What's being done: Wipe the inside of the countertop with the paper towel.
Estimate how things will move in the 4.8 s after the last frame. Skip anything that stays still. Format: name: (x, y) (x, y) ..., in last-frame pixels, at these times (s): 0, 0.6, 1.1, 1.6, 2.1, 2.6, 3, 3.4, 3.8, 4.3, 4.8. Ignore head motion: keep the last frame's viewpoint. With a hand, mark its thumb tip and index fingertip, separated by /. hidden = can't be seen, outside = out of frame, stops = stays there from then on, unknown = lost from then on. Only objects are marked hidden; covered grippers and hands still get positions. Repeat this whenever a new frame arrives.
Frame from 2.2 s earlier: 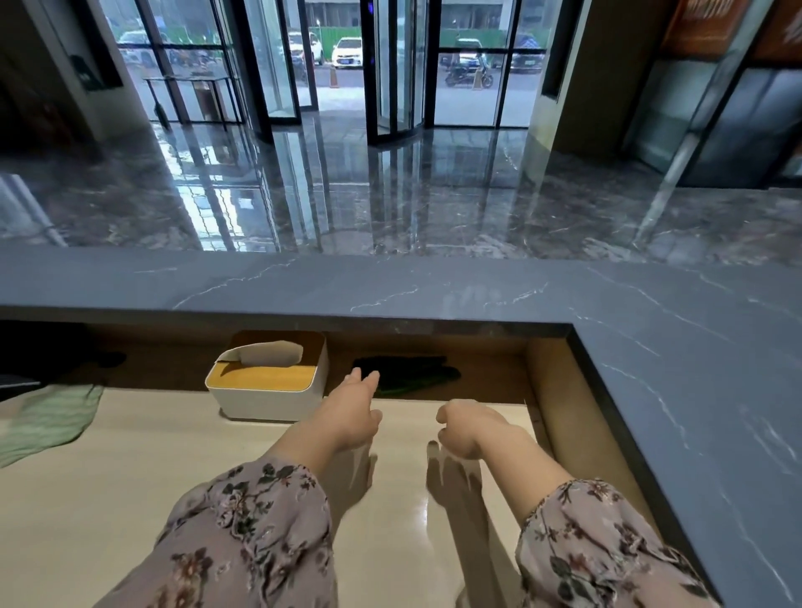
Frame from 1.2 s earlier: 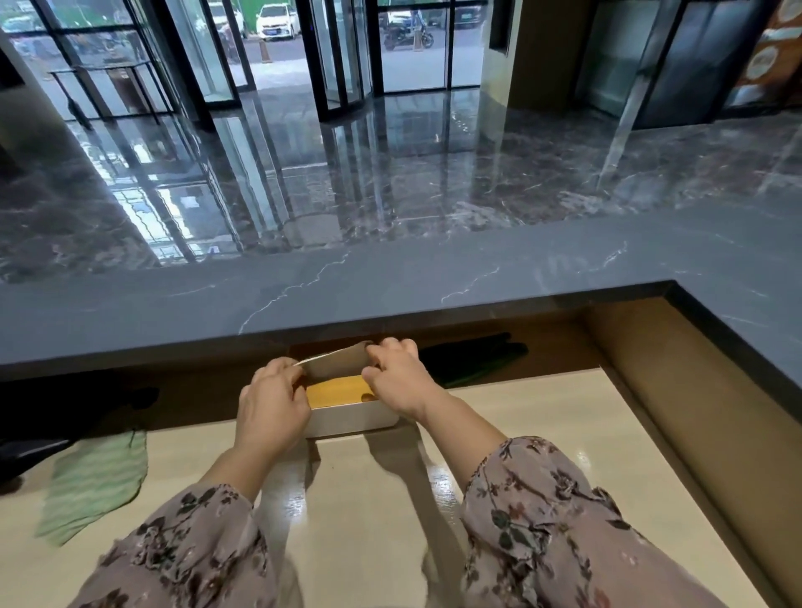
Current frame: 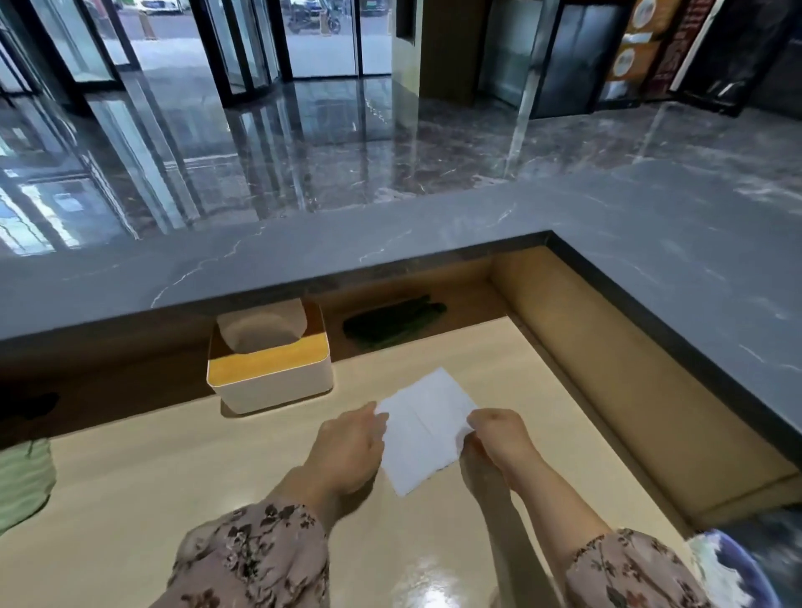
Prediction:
white paper towel: (424, 429) (417, 425) (427, 418) (432, 371) (484, 381) (452, 395) (520, 394) (415, 457) (564, 443) (494, 473) (481, 514)
left hand: (383, 430)/(389, 424) (378, 447)/(372, 402) (375, 462)/(341, 391) (374, 463)/(340, 389) (375, 464)/(341, 389) (375, 466)/(339, 390) (374, 466)/(340, 391) (367, 474)/(337, 399) (367, 531)/(330, 428) (351, 568)/(318, 445) (348, 568)/(316, 455)
right hand: (478, 433)/(483, 437) (456, 416)/(460, 394) (389, 410)/(410, 373) (399, 375)/(409, 342) (448, 370)/(470, 344) (419, 403)/(425, 364) (485, 384)/(504, 359) (371, 470)/(383, 425) (521, 432)/(536, 399) (454, 458)/(477, 422) (444, 511)/(458, 457)

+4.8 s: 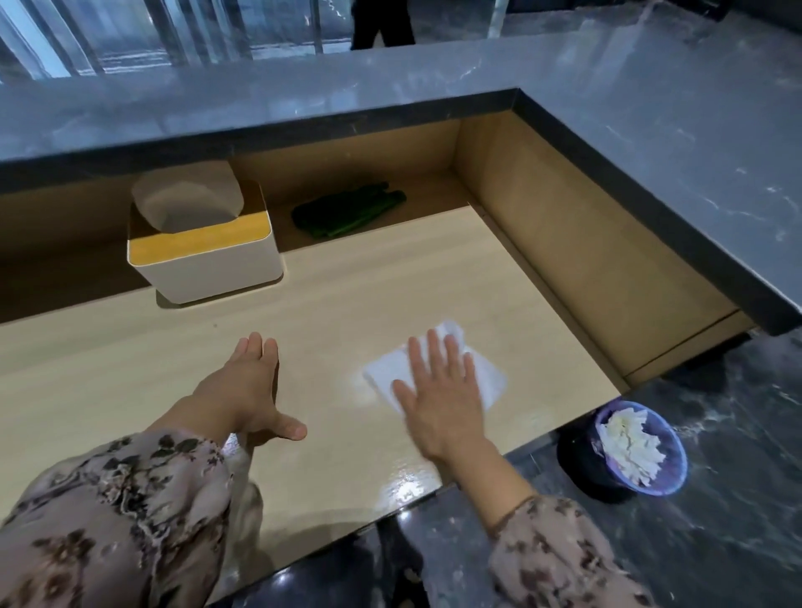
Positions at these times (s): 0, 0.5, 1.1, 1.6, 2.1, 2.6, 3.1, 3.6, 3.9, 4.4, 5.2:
white paper towel: (435, 375) (520, 386) (466, 404) (515, 400) (275, 512) (333, 431) (216, 459) (272, 389) (169, 423) (309, 323) (338, 303)
left hand: (307, 436)/(270, 341) (310, 437)/(274, 333) (307, 437)/(269, 338) (304, 432)/(265, 331) (172, 469)/(140, 397) (77, 487)/(70, 433) (82, 468)/(77, 422) (94, 469)/(82, 431) (94, 471)/(81, 428) (96, 463)/(83, 427) (94, 462)/(82, 463)
right hand: (400, 379)/(415, 334) (482, 373)/(513, 343) (430, 409)/(446, 362) (476, 389)/(505, 358) (233, 539)/(259, 487) (285, 453)/(317, 388) (169, 496)/(189, 426) (223, 400)/(264, 349) (136, 452)/(135, 401) (267, 327)/(294, 293) (311, 315)/(325, 281)

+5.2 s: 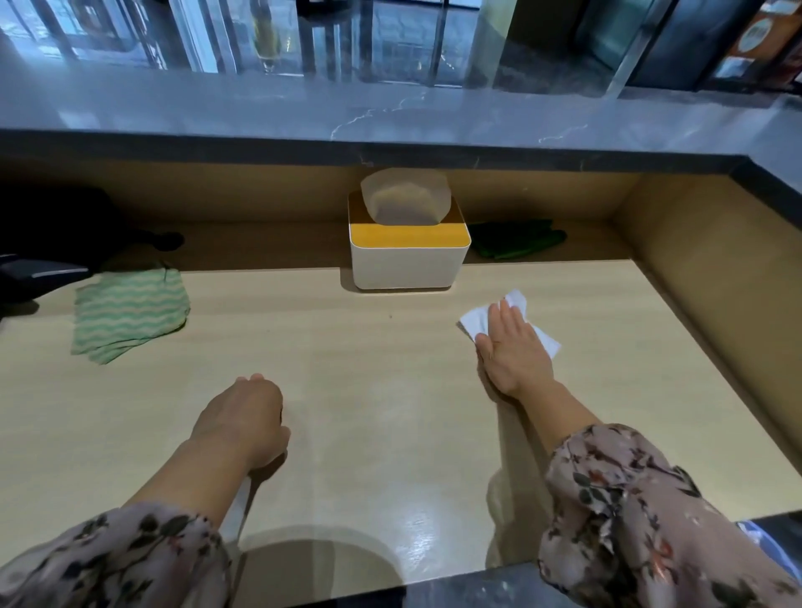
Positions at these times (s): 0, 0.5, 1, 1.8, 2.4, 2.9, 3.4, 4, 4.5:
white paper towel: (509, 327) (379, 402) (562, 362) (323, 331) (315, 241) (339, 305) (452, 322) (496, 308) (495, 311)
white tissue box with yellow lid: (407, 243) (407, 243) (407, 243) (407, 243) (407, 243) (407, 243) (407, 243) (408, 237) (335, 238)
left hand: (285, 415)/(272, 413) (276, 429)/(275, 426) (280, 415)/(273, 407) (266, 321)/(280, 315) (269, 288)/(285, 244) (273, 302)/(291, 261) (306, 301)/(317, 271) (407, 253)/(405, 204) (334, 246)/(331, 211)
right hand: (483, 332)/(497, 303) (371, 426)/(361, 404) (537, 366)/(550, 338) (313, 353)/(296, 314) (300, 268)/(305, 225) (337, 329)/(329, 282) (426, 325)/(439, 317) (501, 329)/(497, 300) (499, 331)/(493, 306)

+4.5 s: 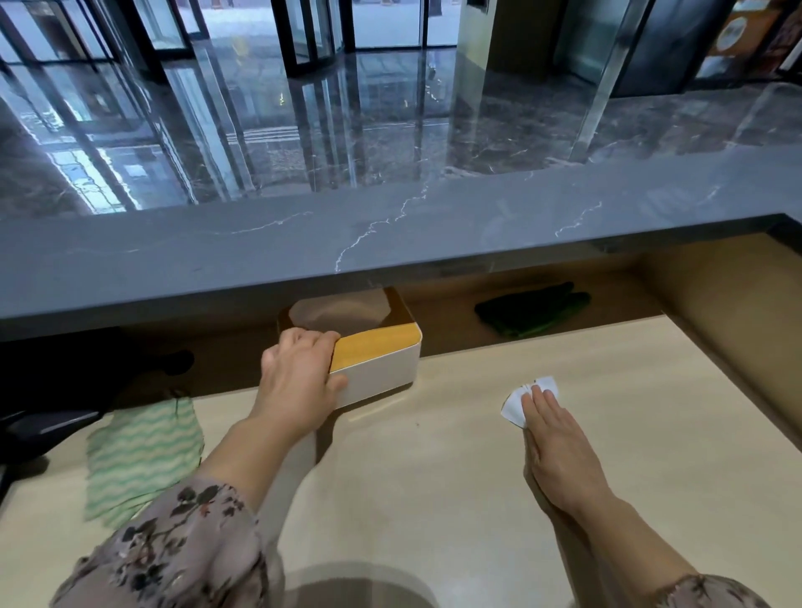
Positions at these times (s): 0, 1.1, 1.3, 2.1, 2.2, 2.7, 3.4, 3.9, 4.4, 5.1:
white paper towel: (530, 402) (380, 335) (437, 315) (462, 356) (495, 354) (388, 400) (476, 381) (634, 347) stops
white tissue box with yellow lid: (348, 351) (294, 356) (293, 356) (291, 356) (291, 356) (311, 355) (383, 337) (395, 340) stops
dark green cloth: (529, 311) (529, 311) (529, 311) (529, 311) (529, 311) (529, 311) (529, 311) (529, 311) (544, 305) (555, 323)
left hand: (349, 365)/(342, 325) (307, 367)/(305, 325) (308, 366)/(305, 326) (308, 372)/(303, 330) (309, 371)/(303, 328) (329, 374)/(326, 325) (399, 355)/(397, 312) (494, 367)/(499, 321) (557, 332)/(555, 294) (534, 320)/(546, 287)
right hand: (539, 431)/(525, 393) (379, 359)/(367, 340) (439, 336)/(434, 299) (479, 378)/(462, 352) (511, 377)/(496, 346) (413, 450)/(392, 436) (482, 425)/(471, 405) (653, 393)/(635, 369) (637, 376)/(628, 371) (646, 385)/(626, 352)

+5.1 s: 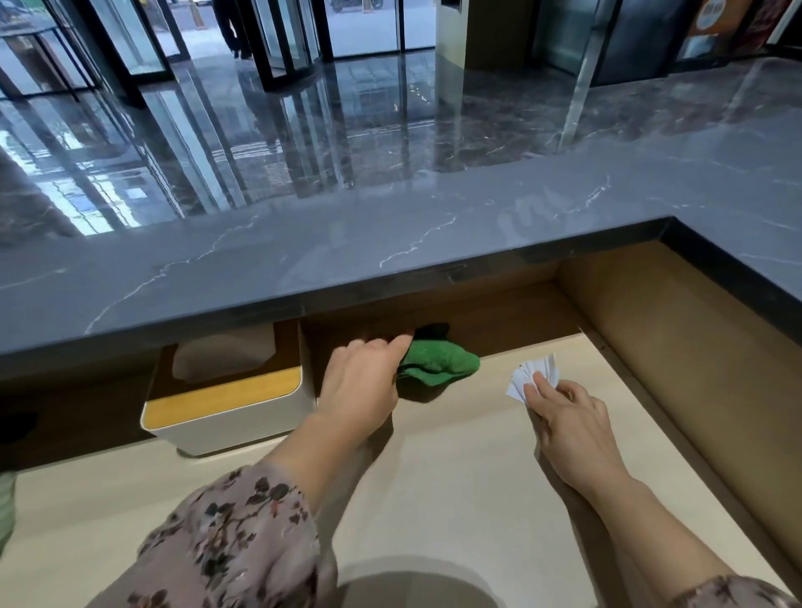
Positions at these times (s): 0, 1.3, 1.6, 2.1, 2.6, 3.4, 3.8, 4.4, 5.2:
white paper towel: (533, 379) (495, 311) (444, 313) (451, 308) (561, 302) (562, 300) (511, 363) (448, 432) (336, 469)
dark green cloth: (429, 359) (400, 443) (400, 440) (421, 424) (431, 415) (432, 365) (420, 340) (398, 346) (398, 346)
left hand: (395, 359)/(411, 319) (336, 484)/(367, 434) (344, 481)/(370, 429) (368, 464)/(388, 417) (377, 464)/(395, 415) (391, 368)/(408, 333) (381, 364)/(391, 313) (342, 412)/(385, 356) (254, 531)/(296, 458)
right hand: (544, 422)/(524, 382) (509, 342)/(489, 303) (437, 347)/(436, 325) (457, 325)/(437, 308) (564, 325)/(558, 316) (561, 328)/(558, 311) (522, 408)/(500, 380) (455, 470)/(438, 451) (362, 535)/(335, 505)

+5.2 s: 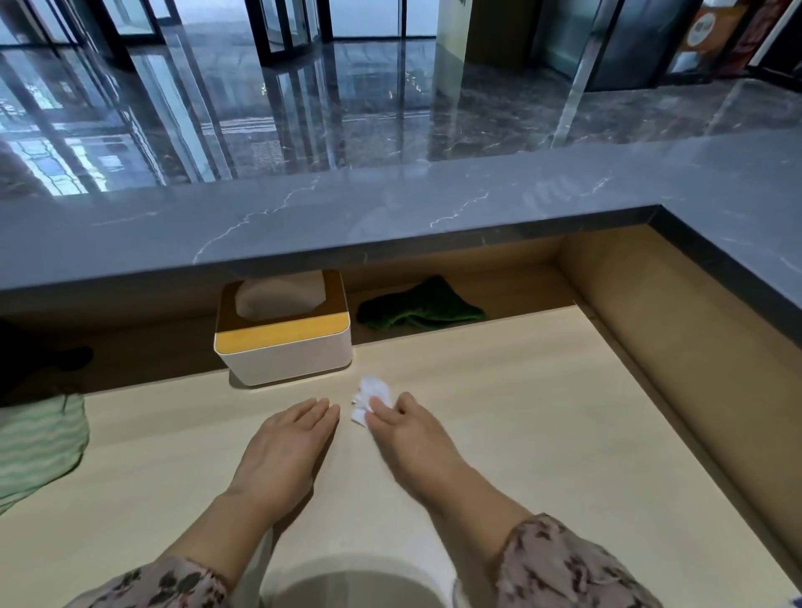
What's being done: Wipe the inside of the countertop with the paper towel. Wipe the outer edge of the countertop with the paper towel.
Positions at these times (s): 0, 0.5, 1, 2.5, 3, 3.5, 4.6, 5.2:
white paper towel: (372, 401) (607, 413) (607, 379) (449, 160) (287, 197) (508, 182) (344, 193) (516, 170)
left hand: (309, 442)/(343, 387) (343, 430)/(381, 371) (346, 351)/(391, 277) (285, 237)/(256, 205) (287, 238)/(263, 217) (285, 237)/(262, 227) (284, 237)/(259, 228) (279, 238)/(266, 239)
right hand: (394, 454)/(372, 429) (609, 439)/(590, 428) (607, 382)/(607, 373) (451, 174)/(445, 171) (313, 238)/(302, 224) (500, 209)/(494, 198) (350, 226)/(333, 209) (523, 202)/(508, 187)

